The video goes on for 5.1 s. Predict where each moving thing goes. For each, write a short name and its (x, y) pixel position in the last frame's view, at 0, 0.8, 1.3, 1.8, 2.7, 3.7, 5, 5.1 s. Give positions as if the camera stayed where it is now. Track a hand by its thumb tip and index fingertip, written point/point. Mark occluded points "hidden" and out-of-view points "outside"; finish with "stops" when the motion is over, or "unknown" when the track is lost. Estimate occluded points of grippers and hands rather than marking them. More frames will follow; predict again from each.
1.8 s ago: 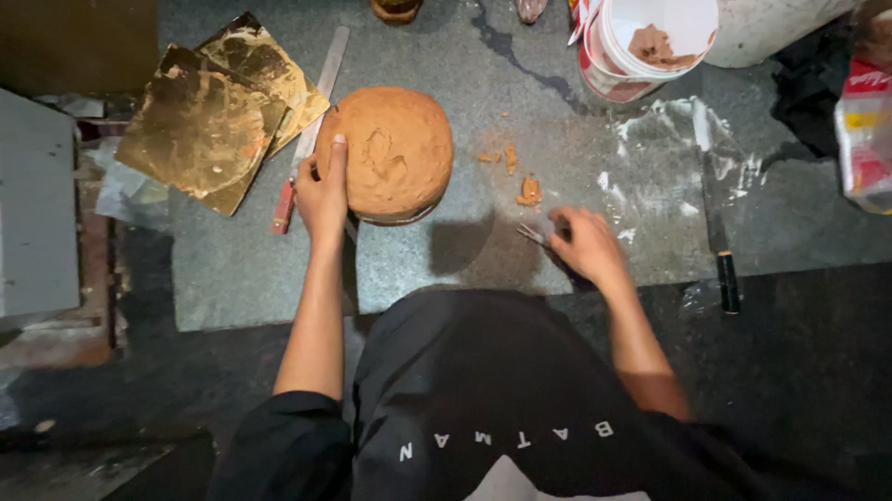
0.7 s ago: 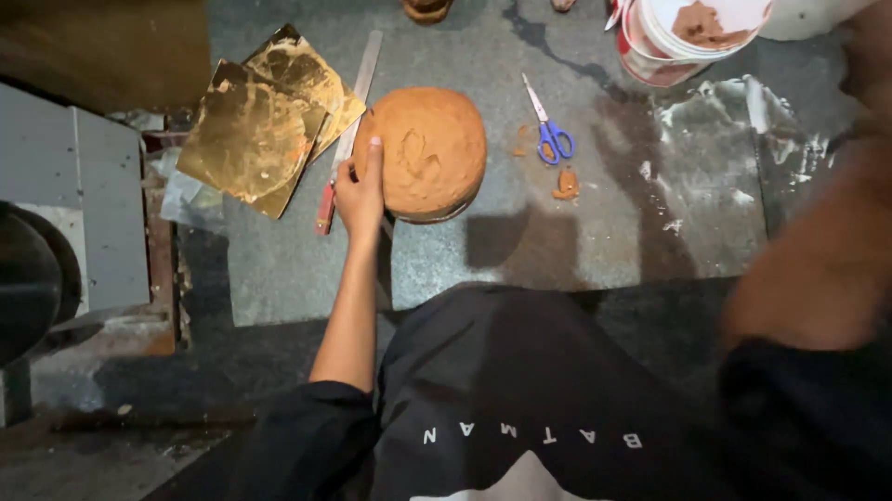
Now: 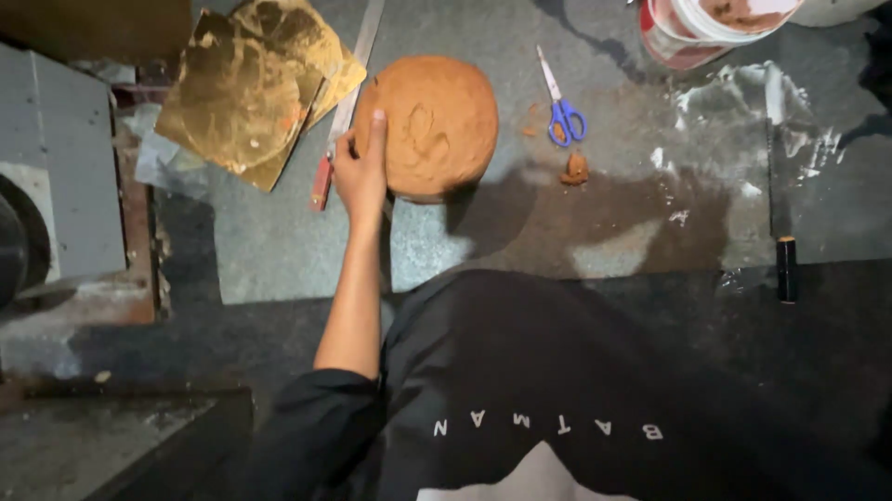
blue-handled scissors: (559, 104) (559, 104) (559, 104) (559, 104) (559, 104) (559, 104) (546, 77) (588, 44)
round golden-brown sponge cake: (429, 125) (429, 125) (429, 125) (429, 125) (429, 125) (423, 111) (371, 27) (371, 27)
long serrated knife with reddish handle: (344, 106) (344, 106) (344, 106) (313, 103) (374, 56) (570, 140) (538, 146) (538, 146)
left hand: (379, 118)/(363, 132) (378, 120)/(364, 131) (377, 117)/(361, 130) (309, 173)/(279, 165) (357, 175)/(379, 162) (409, 145)/(419, 149) (404, 155)/(381, 136) (413, 161)/(389, 141)
right hand: (791, 64)/(816, 21) (744, 95)/(770, 50) (645, 60)/outside (400, 207)/(373, 172) (451, 176)/(453, 125) (570, 198)/(566, 194) (545, 82)/(550, 75) (589, 29)/(580, 27)

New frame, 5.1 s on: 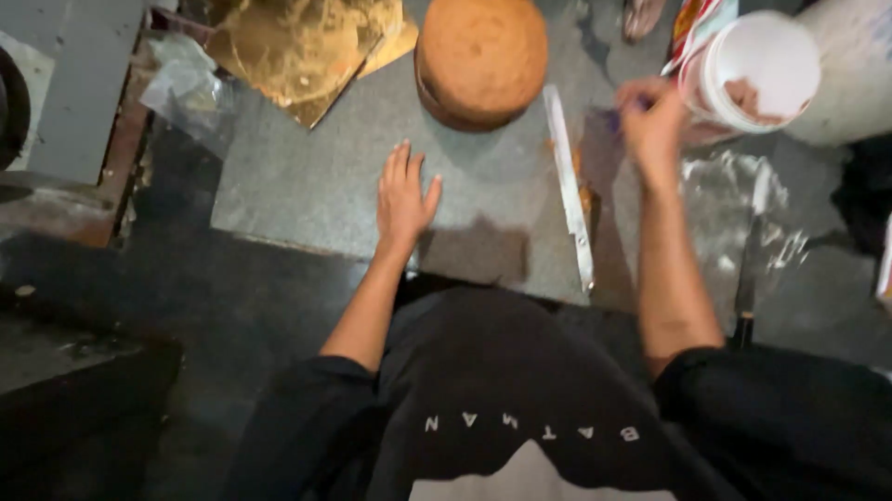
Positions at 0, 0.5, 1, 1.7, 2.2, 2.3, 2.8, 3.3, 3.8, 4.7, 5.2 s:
round golden-brown sponge cake: (482, 50) (482, 50) (482, 50) (482, 50) (539, 63) (548, 66) (660, 32) (553, 134) (529, 162) (660, 120) (551, 160)
long serrated knife with reddish handle: (570, 192) (570, 192) (570, 192) (582, 189) (594, 207) (615, 198) (622, 163) (612, 129) (628, 152) stops
dark cake lining sheet: hidden hidden hidden hidden hidden hidden hidden (491, 175) (511, 172) (510, 187) (505, 187)
left hand: (437, 178)/(419, 154) (445, 178)/(426, 154) (451, 183)/(435, 159) (432, 126)/(410, 114) (465, 60)/(427, 66) (474, 48)/(439, 56) (544, 49)/(492, 16) (460, 240)/(453, 199) (476, 196)/(448, 177) (471, 152)/(461, 141) (468, 152)/(458, 145)

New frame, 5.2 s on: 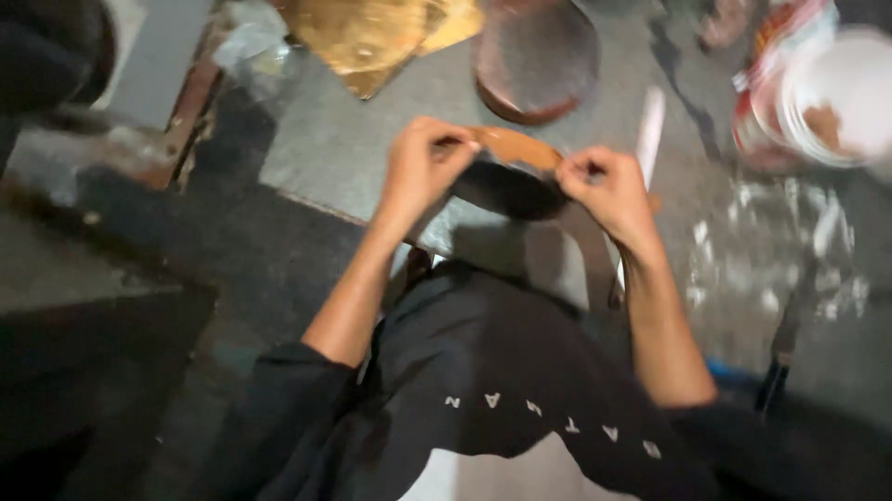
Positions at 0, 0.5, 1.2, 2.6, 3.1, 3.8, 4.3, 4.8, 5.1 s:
round golden-brown sponge cake: (513, 167) (510, 169) (509, 172) (507, 167) (504, 197) (480, 182) (473, 181) (474, 190) (480, 193)
dark cake lining sheet: (507, 188) (507, 191) (504, 192) (508, 187) (488, 193) (464, 189) (457, 197) (463, 206) (470, 210)
left hand: (472, 147)/(464, 138) (468, 157)/(460, 150) (490, 189)/(476, 129) (499, 184)/(468, 134) (455, 162)/(447, 186) (427, 175)/(421, 182) (417, 179)/(406, 168) (419, 204)/(403, 195) (425, 208)/(409, 198)
right hand: (561, 177)/(562, 171) (561, 178)/(563, 170) (548, 190)/(551, 189) (558, 201)/(563, 198) (537, 222)/(542, 215) (652, 219)/(652, 217) (527, 225)/(531, 211) (538, 211)/(537, 206) (540, 215)/(541, 213)

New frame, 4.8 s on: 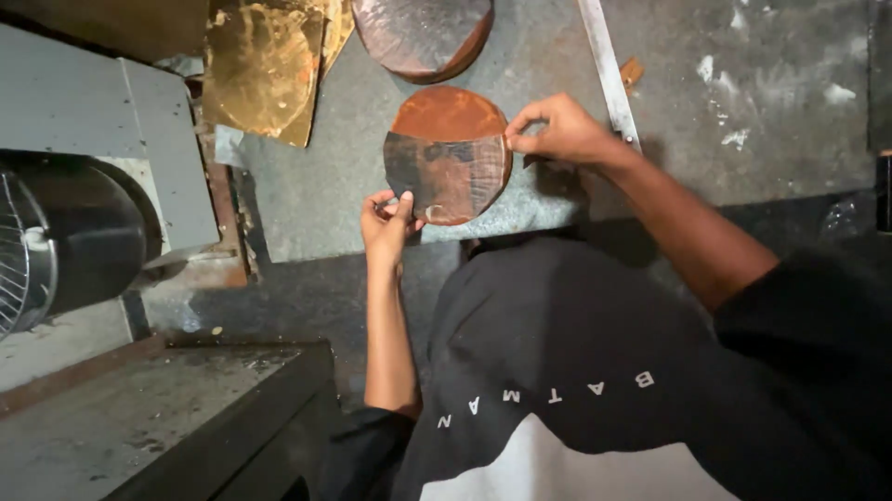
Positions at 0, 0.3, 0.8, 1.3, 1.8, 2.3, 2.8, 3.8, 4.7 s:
round golden-brown sponge cake: (447, 154) (454, 155) (467, 150) (469, 132) (501, 131) stops
long serrated knife with reddish handle: (610, 77) (610, 77) (610, 77) (610, 77) (610, 77) (610, 77) (610, 77) (610, 77) (668, 32)
dark cake lining sheet: (445, 177) (449, 177) (453, 173) (409, 173) (367, 223) (336, 227) (327, 145) (350, 210) (179, 141)
left hand: (407, 195)/(391, 193) (412, 197)/(396, 194) (427, 195)/(410, 194) (407, 179)/(415, 193) (405, 197)/(401, 207) (340, 202)/(333, 201) (372, 161)/(342, 129) (367, 190)/(373, 184) (283, 135)/(235, 135)
right hand: (514, 144)/(512, 139) (517, 148)/(519, 143) (516, 150)/(524, 144) (464, 200)/(462, 198) (408, 243)/(404, 235) (431, 26)/(443, 28) (269, 13)/(290, 33) (499, 205)/(496, 200) (684, 123)/(686, 115)

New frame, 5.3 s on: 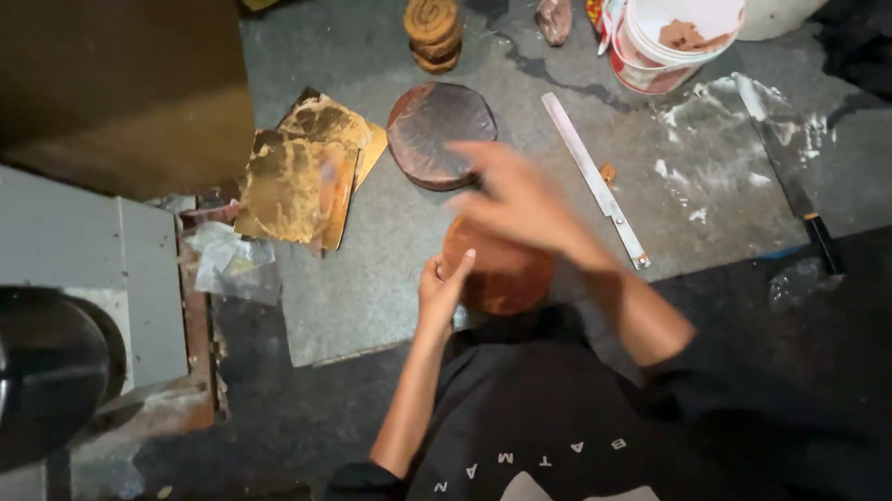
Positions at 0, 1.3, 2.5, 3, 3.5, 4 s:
round golden-brown sponge cake: (499, 262) (402, 272) (471, 227) (464, 229) (469, 228) (477, 225)
long serrated knife with reddish handle: (595, 181) (508, 193) (540, 225) (545, 215) (548, 204) (557, 207)
left hand: (468, 258)/(457, 258) (394, 255)/(353, 244) (496, 199)/(464, 168) (501, 208)/(489, 189) (504, 198)/(501, 195) (513, 196)/(510, 188)
right hand: (468, 211)/(467, 157) (531, 199)/(543, 204) (569, 249)/(573, 273) (578, 252)/(580, 278) (574, 246)/(576, 271) (571, 245)/(574, 270)

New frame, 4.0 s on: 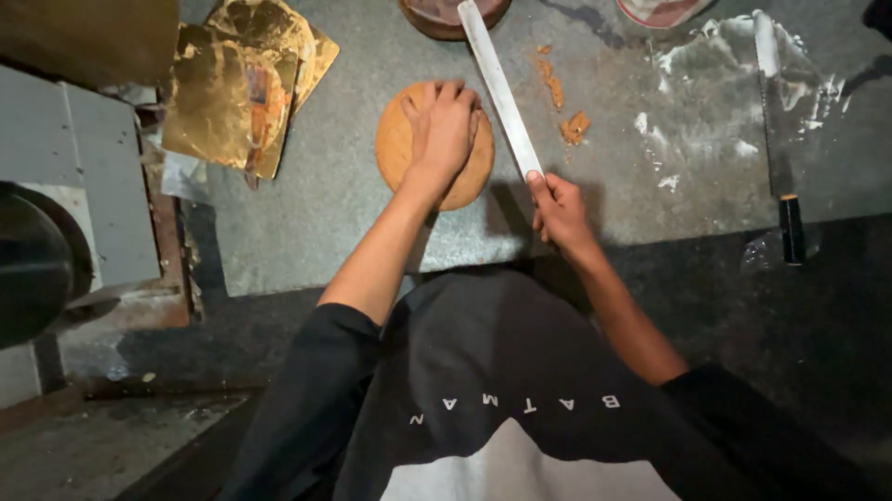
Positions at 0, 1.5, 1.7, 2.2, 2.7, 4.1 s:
round golden-brown sponge cake: (435, 145) (407, 142) stops
long serrated knife with reddish handle: (513, 125) (463, 143) (460, 138) (457, 136) (458, 140) (422, 167)
left hand: (476, 114)/(473, 104) (433, 125)/(409, 85) (437, 128)/(413, 88) (440, 127)/(415, 89) (439, 127)/(416, 89) (369, 152)/(349, 130)
right hand: (534, 175)/(535, 203) (501, 177)/(507, 206) (498, 174)/(502, 202) (488, 177)/(493, 206) (485, 180)/(489, 205) (464, 192)/(473, 221)

